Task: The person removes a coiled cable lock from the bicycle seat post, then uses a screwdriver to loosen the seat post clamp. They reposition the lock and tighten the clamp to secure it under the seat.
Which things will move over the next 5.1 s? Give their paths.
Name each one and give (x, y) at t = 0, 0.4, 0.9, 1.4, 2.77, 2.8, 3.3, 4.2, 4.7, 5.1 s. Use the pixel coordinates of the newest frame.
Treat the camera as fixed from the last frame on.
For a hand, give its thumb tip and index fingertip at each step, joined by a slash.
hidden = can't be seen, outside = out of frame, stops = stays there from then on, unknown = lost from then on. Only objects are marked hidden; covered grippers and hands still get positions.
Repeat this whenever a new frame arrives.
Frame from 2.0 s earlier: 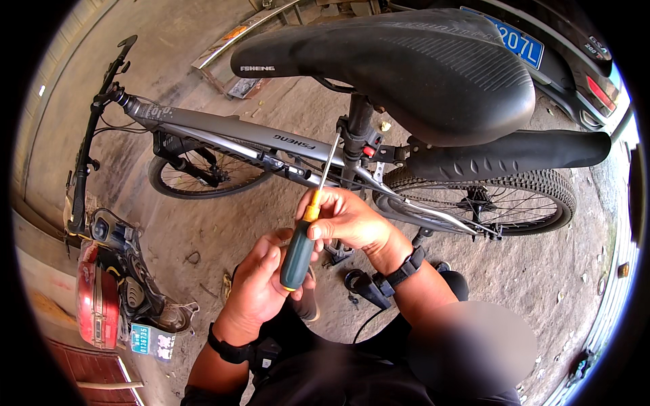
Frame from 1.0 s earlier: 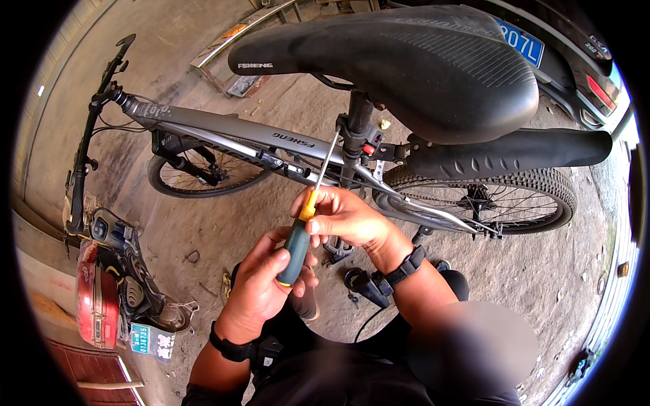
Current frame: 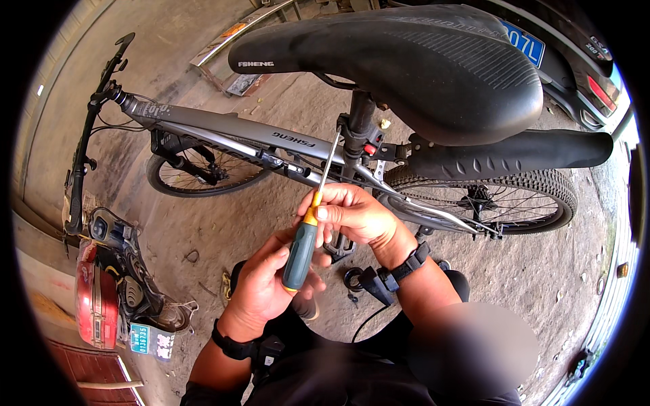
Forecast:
green and yellow screwdriver: (311, 215) (311, 216) (350, 211) (408, 197) (407, 193) stops
left hand: (287, 253)/(306, 234) (282, 249)/(308, 237) (315, 201)/(307, 182) (380, 159)/(341, 119) (377, 156)/(344, 113) (378, 155)/(343, 114) (379, 156)/(343, 116) (369, 158)/(345, 119) (377, 147)/(353, 122) (371, 145)/(357, 119)
right hand: (316, 209)/(302, 211) (315, 205)/(303, 212) (342, 222)/(339, 227) (397, 209)/(393, 212) (395, 203)/(389, 206) stops

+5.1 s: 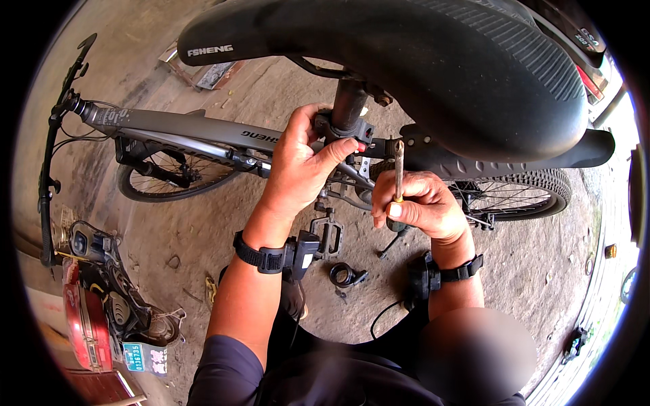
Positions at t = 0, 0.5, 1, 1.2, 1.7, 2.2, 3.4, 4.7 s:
green and yellow screwdriver: (398, 198) (394, 202) (386, 203) (386, 201) (385, 200) (386, 201) (369, 204) (374, 210)
left hand: (356, 142)/(338, 112) (354, 143)/(336, 110) (368, 150)/(345, 112) (372, 148)/(347, 113) (370, 144)/(343, 112) (365, 150)/(352, 112) (321, 119)/(329, 107) (325, 71)/(359, 111)
right hand: (384, 214)/(377, 214) (380, 219)/(376, 220) (373, 218)/(368, 219) (372, 215)/(367, 217) (372, 215)/(366, 217) (373, 216)/(365, 217) (360, 216)/(352, 218) (365, 222)/(357, 220)

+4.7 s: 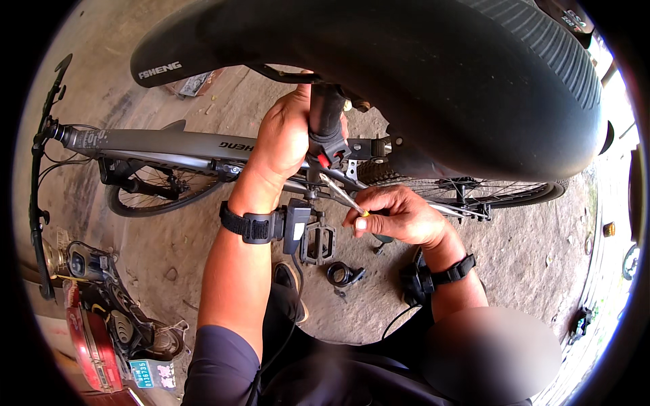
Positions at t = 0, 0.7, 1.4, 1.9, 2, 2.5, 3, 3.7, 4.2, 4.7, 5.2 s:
green and yellow screwdriver: (364, 213) (362, 222) (368, 218) (371, 216) (369, 215) (280, 212) (246, 201) (301, 216) (311, 271) (340, 282) (365, 296)
left hand: (298, 71)/(340, 110) (313, 75)/(339, 107) (336, 94)/(343, 114) (309, 112)/(333, 107) (324, 147)/(328, 108) (344, 161)/(342, 111) (360, 160)/(339, 106) (342, 179)/(307, 107) (248, 212)/(233, 171) (199, 224)/(205, 194) (187, 232)/(196, 203)
right hand: (354, 226)/(346, 224) (355, 233)/(348, 230) (356, 230)/(349, 229) (354, 229)/(348, 228) (355, 228)/(349, 228) (361, 228)/(355, 228) (366, 231)/(361, 232) (367, 236)/(363, 235) (362, 284)/(359, 280) (362, 289)/(368, 288) (379, 304)/(383, 303)

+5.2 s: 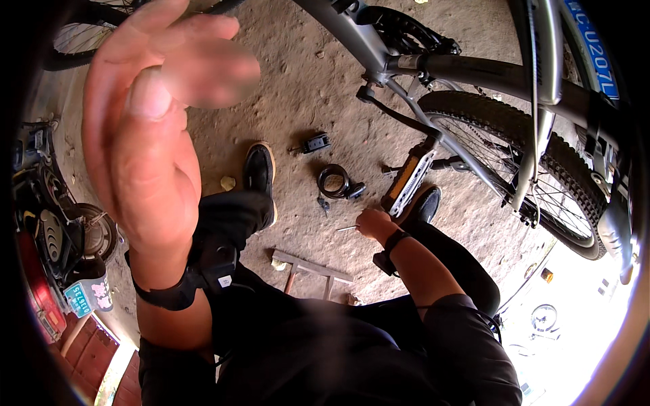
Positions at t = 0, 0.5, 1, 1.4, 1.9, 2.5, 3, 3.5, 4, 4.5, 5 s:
black coiled cable lock: (337, 183) (334, 182) (333, 197) (355, 318) (475, 376) (561, 184) (548, 169) (545, 166) (514, 149) (504, 153) (538, 197)
left hand: (113, 98)/(171, 8) (119, 89)/(167, 14) (165, 103)/(186, 32) (252, 124)/(247, 80) (453, 323)/(486, 254) (608, 214)/(628, 166) (614, 202)/(618, 165) unknown
right hand: (354, 225)/(358, 225) (356, 191)/(352, 196) (342, 191)/(343, 190) (339, 254)/(326, 221) (475, 305)/(522, 257) (563, 189)/(571, 146) (559, 151)/(552, 117) (566, 149)/(554, 113) (587, 124)/(573, 100) (590, 127)/(578, 112) (627, 191)/(595, 156)

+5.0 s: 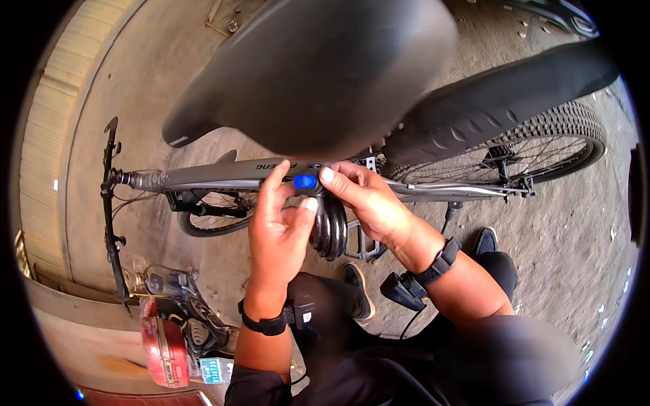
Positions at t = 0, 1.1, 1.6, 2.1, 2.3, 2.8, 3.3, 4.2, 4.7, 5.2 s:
black coiled cable lock: (326, 214) (344, 215) (343, 217) (340, 215) (340, 214) (341, 212) (345, 211) (352, 204) (352, 208) (362, 209)
left hand: (306, 200)/(286, 164) (347, 214)/(318, 167) (327, 208)/(314, 168) (331, 202)/(324, 169) (340, 201)/(331, 168) (343, 193)/(332, 168) (353, 206)/(333, 168) (377, 230)/(345, 172) (365, 222)/(352, 179) (360, 214)/(359, 182)
right hand: (324, 170)/(315, 185) (356, 178)/(347, 141) (329, 196)/(337, 167) (335, 199)/(353, 134) (331, 198)/(362, 136) (338, 199)/(369, 128) (340, 197)/(370, 124) (337, 196)/(370, 126) (344, 201)/(372, 125) (345, 212)/(378, 154)

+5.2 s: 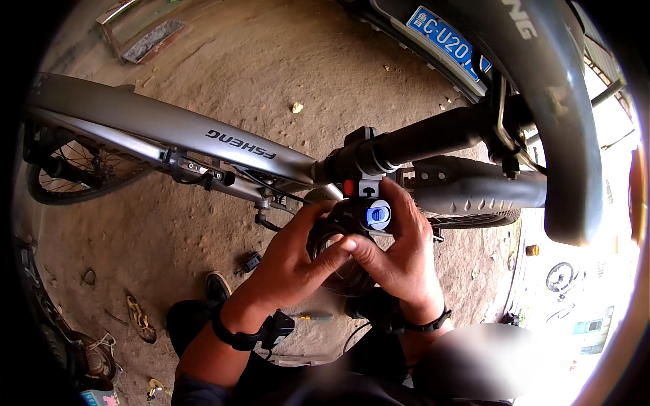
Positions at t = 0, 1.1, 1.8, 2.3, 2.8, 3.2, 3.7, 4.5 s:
black coiled cable lock: (350, 242) (364, 246) (362, 243) (366, 241) (361, 243) (359, 243) (363, 240) (375, 239)
black lock bracket with red button: (362, 162) (362, 162) (375, 159) (375, 159) (375, 160) (372, 160) (373, 159) (380, 156)
left hand: (352, 248)/(337, 204) (345, 211)/(345, 187) (341, 187)/(342, 168) (345, 186)/(354, 173) (340, 182)/(346, 163) (342, 185)/(346, 155) (341, 187)/(347, 159) (345, 193)/(351, 161)
right hand: (337, 245)/(379, 182) (358, 227)/(389, 168) (365, 224)/(420, 171) (381, 221)/(423, 164) (374, 222)/(410, 166) (374, 222)/(394, 170) (371, 225)/(410, 178) (382, 220)/(422, 162)

